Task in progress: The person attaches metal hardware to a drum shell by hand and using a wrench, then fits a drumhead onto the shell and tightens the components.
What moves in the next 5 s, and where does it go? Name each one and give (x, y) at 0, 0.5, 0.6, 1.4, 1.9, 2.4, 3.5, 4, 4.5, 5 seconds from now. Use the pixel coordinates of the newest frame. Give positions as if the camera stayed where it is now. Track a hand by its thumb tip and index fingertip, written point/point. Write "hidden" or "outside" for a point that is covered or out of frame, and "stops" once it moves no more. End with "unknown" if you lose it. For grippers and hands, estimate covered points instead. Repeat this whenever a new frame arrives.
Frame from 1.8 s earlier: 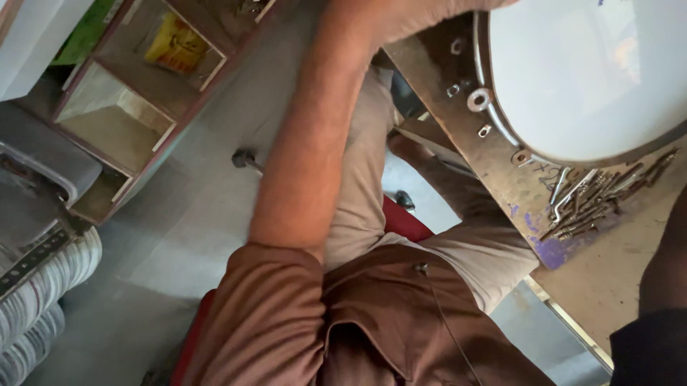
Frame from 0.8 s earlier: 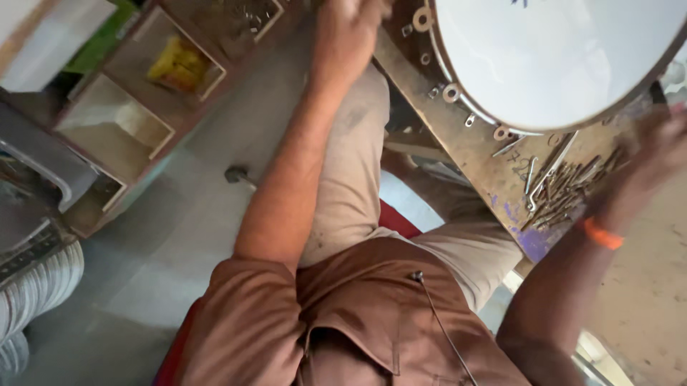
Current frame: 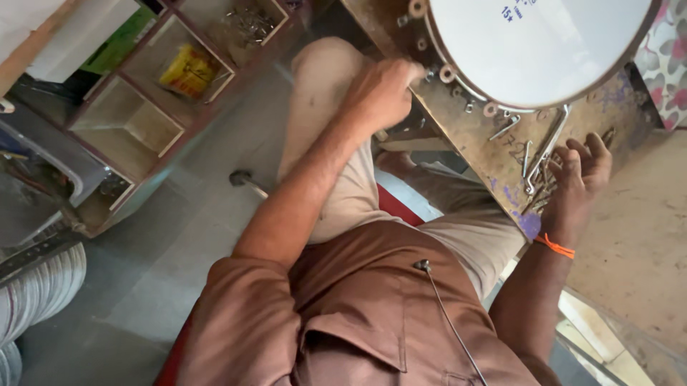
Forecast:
drum with white head and metal hoop: (540, 38) (540, 38) (540, 38) (540, 38) (540, 38) (540, 38) (540, 38) (540, 38) (540, 38) (551, 65)
left hand: (402, 88)/(421, 75) (425, 155)/(450, 133) (420, 158)/(435, 142) (387, 57)/(393, 13) (389, 66)/(406, 33) (423, 119)/(453, 82) (374, 27)/(379, 18) outside (384, 8)/outside (412, 122)/(436, 105)
right hand: (571, 150)/(593, 136) (574, 148)/(593, 134) (575, 148)/(595, 134) (559, 143)/(564, 129) (556, 140)/(560, 127) (552, 138)/(564, 121) (556, 142)/(568, 127) (553, 142)/(562, 128) (551, 137)/(561, 122) (550, 114)/(561, 98)

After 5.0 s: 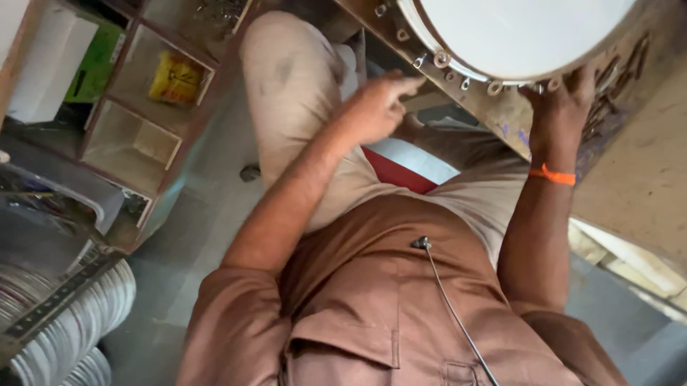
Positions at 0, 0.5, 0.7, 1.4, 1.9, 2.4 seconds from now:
drum with white head and metal hoop: (526, 27) (511, 27) (504, 27) (507, 28) (529, 33) (521, 22)
left hand: (397, 108)/(420, 84) (387, 80)/(405, 49) (403, 88)/(423, 57) (427, 122)/(440, 93) (421, 73)/(436, 47) (448, 56)/(480, 19)
right hand: (551, 66)/(563, 44) (557, 57)/(583, 28) (547, 66)/(582, 35) (574, 46)/(587, 24) (580, 112)/(584, 101) (533, 97)/(544, 88)

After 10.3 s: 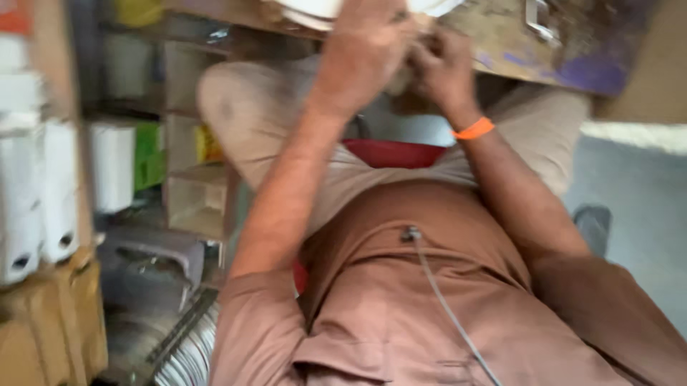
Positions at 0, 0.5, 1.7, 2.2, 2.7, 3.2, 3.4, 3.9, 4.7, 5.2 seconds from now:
drum with white head and metal hoop: (333, 9) outside outside outside outside outside outside outside outside outside
small metal tension bolt: hidden hidden hidden hidden hidden (465, 37) (453, 34) (448, 27) (431, 54) (419, 61)
left hand: (410, 34)/(420, 19) (418, 33)/(436, 5) (402, 47)/(446, 15) (433, 26)/outside (427, 35)/(467, 7) (462, 24)/outside (463, 29)/(501, 0) (462, 26)/outside (456, 56)/(484, 30) (453, 72)/(474, 41)
right hand: (416, 44)/(416, 48) (452, 6)/(431, 10) (539, 40)/(538, 40) unknown

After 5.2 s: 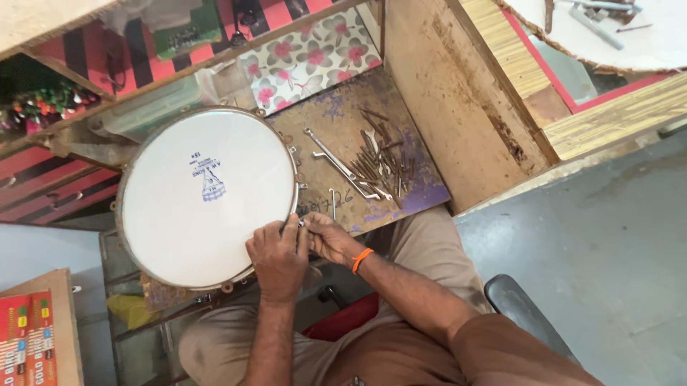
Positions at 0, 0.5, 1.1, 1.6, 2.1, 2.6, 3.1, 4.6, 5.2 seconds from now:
left hand: (299, 232)/(294, 213) (292, 227)/(292, 221) (294, 227)/(291, 218) (298, 227)/(295, 219) (297, 227)/(293, 218) (299, 225)/(293, 219) (296, 227)/(292, 220) (299, 226)/(293, 219) (293, 217)/(293, 197)
right hand: (308, 218)/(305, 221) (306, 227)/(299, 224) (304, 227)/(297, 227) (305, 222)/(297, 226) (310, 225)/(304, 229) (306, 222)/(298, 228) (303, 221)/(299, 234) (302, 219)/(303, 235) (311, 209)/(305, 213)

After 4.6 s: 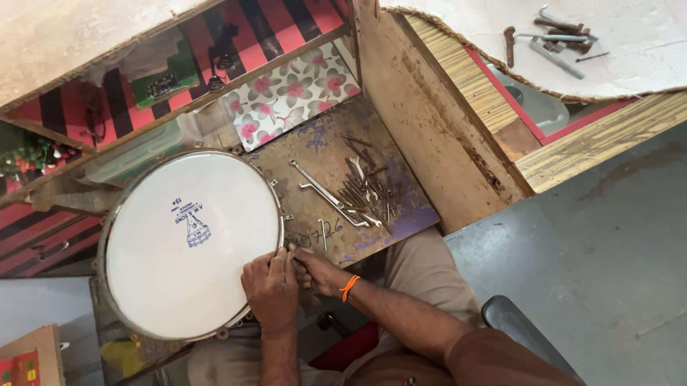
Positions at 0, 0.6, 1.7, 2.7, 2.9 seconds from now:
drum with white head and metal hoop: (193, 244) (199, 227) (195, 229) stops
small metal tension bolt: (291, 248) (294, 238) hidden hidden (300, 234)
left hand: (288, 255)/(281, 248) (281, 246)/(279, 227) (291, 225)/(281, 227) (285, 244)/(287, 227) (284, 242)/(286, 226)
right hand: (293, 245)/(295, 261) (301, 234)/(296, 238) (301, 232)/(288, 223) (301, 222)/(304, 240) (306, 224)/(295, 233)

